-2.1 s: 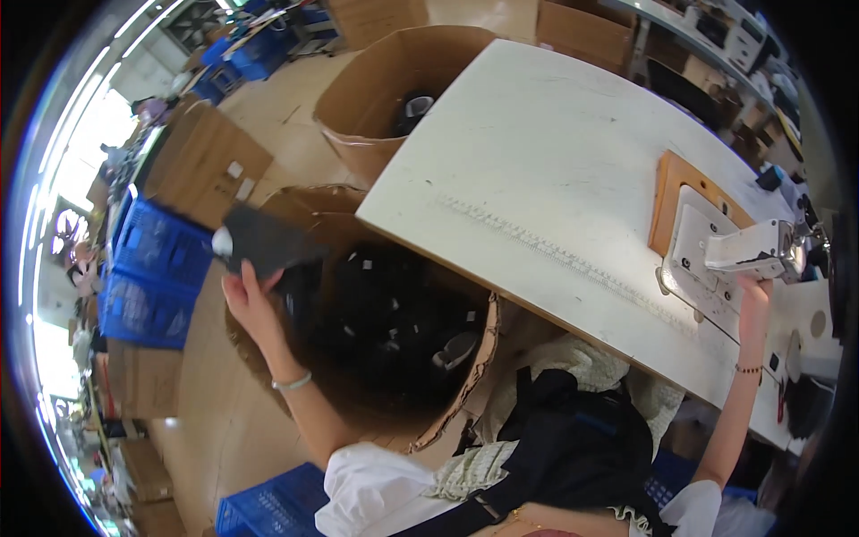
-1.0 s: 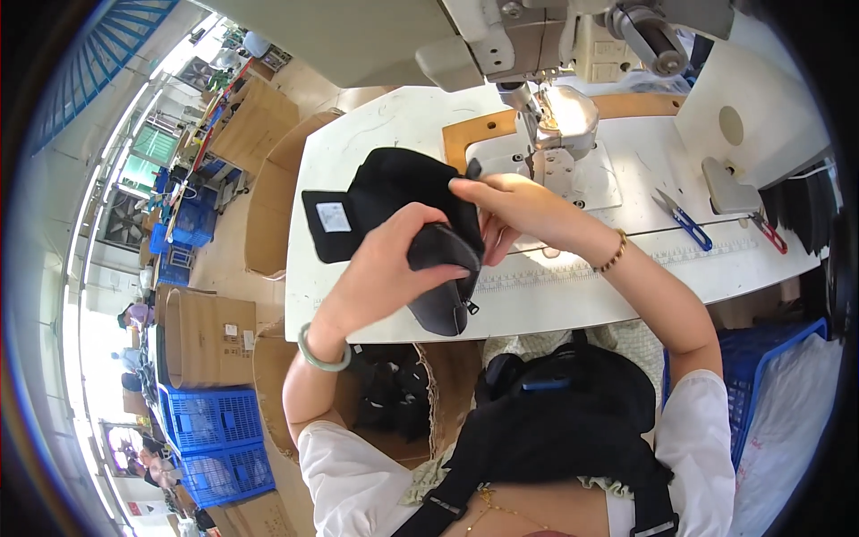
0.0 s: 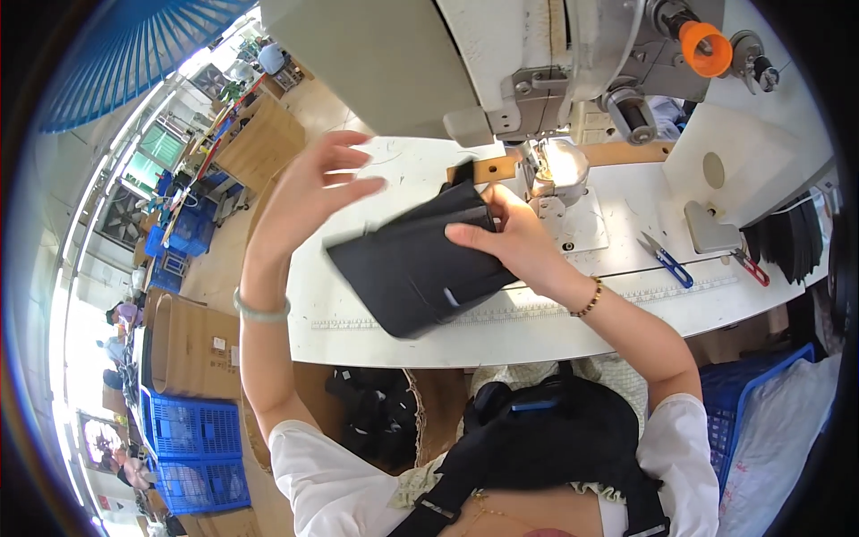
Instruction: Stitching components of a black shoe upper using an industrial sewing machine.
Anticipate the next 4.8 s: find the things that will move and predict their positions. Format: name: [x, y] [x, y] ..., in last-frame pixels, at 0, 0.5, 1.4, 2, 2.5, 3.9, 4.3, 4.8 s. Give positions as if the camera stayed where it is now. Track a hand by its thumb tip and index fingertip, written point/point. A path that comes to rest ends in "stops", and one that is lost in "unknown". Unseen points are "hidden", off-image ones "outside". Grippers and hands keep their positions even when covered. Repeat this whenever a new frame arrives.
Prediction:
black shoe upper: [419, 262] [408, 195] [456, 176] [457, 166] [462, 188] [491, 199] [496, 189] [497, 201]
left hand: [377, 187]/[368, 151] [471, 282]/[480, 261] [475, 122]/[490, 114] [480, 116]/[494, 111] [493, 146]/[506, 158] [515, 190]/[520, 188] [508, 180]/[512, 175] [512, 190]/[519, 192]
right hand: [453, 236]/[469, 220] [442, 189]/[452, 186] [557, 143]/[574, 96] [590, 145]/[584, 117] [598, 159]/[579, 139] [595, 182]/[590, 172] [591, 188]/[579, 176] [591, 181]/[592, 178]

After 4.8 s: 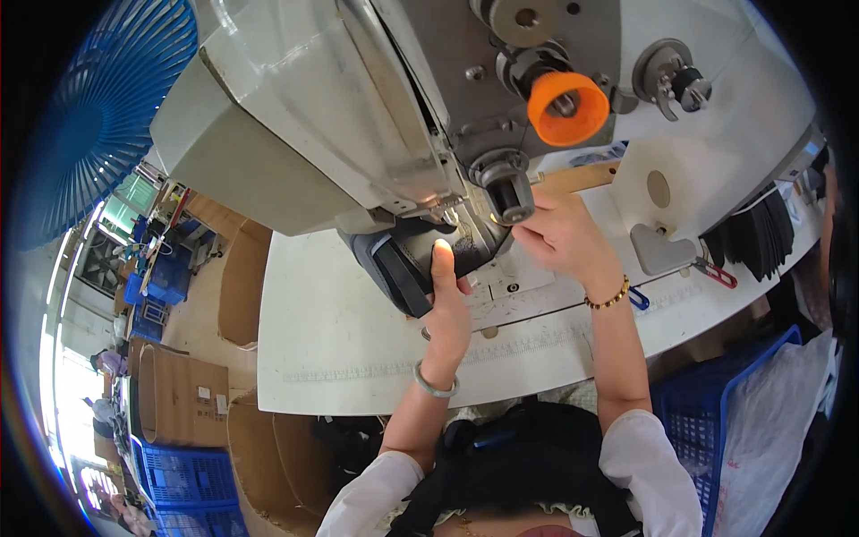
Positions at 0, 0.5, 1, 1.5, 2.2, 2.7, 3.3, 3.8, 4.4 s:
black shoe upper: [423, 259] [422, 253] [423, 261] [421, 257] [422, 257] [419, 258] [418, 262] [414, 258] [392, 252]
left hand: [439, 245]/[447, 246] [444, 255]/[435, 235] [438, 245]/[453, 251] [436, 242]/[455, 251] [438, 242]/[453, 249] [440, 241]/[448, 238] [444, 257]/[441, 229] [435, 240]/[447, 234] [431, 217]/[440, 231]
right hand: [517, 226]/[516, 224] [516, 229]/[514, 224] [519, 231]/[511, 226] [520, 231]/[510, 224] [520, 228]/[508, 220] [522, 227]/[507, 220] [524, 231]/[509, 222] [523, 228]/[508, 218] [526, 215]/[515, 205]

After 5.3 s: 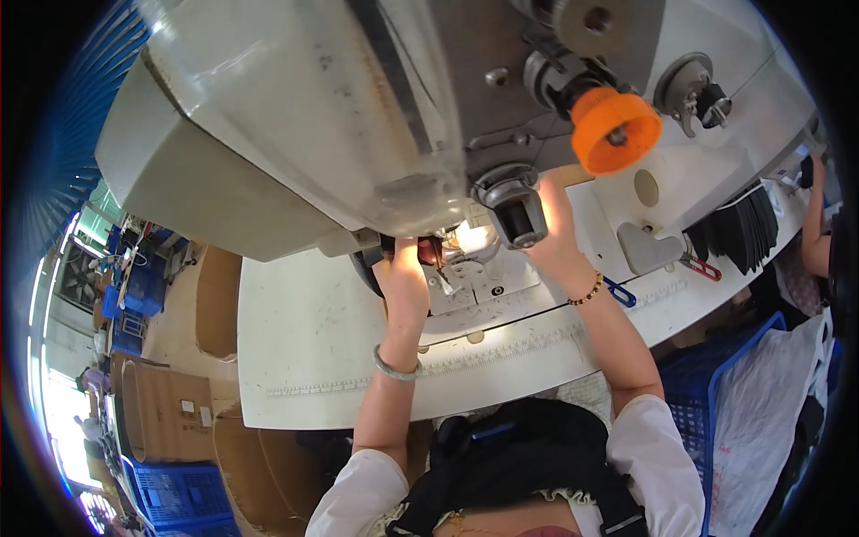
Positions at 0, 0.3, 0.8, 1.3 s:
black shoe upper: [373, 266] [365, 246] hidden hidden
left hand: [406, 222]/[419, 227] [384, 190]/[388, 176] [394, 193]/[401, 175] [386, 190]/[391, 172]
right hand: [503, 208]/[500, 181] [465, 197]/[471, 177] [468, 175]/[458, 163] [467, 197]/[456, 188]

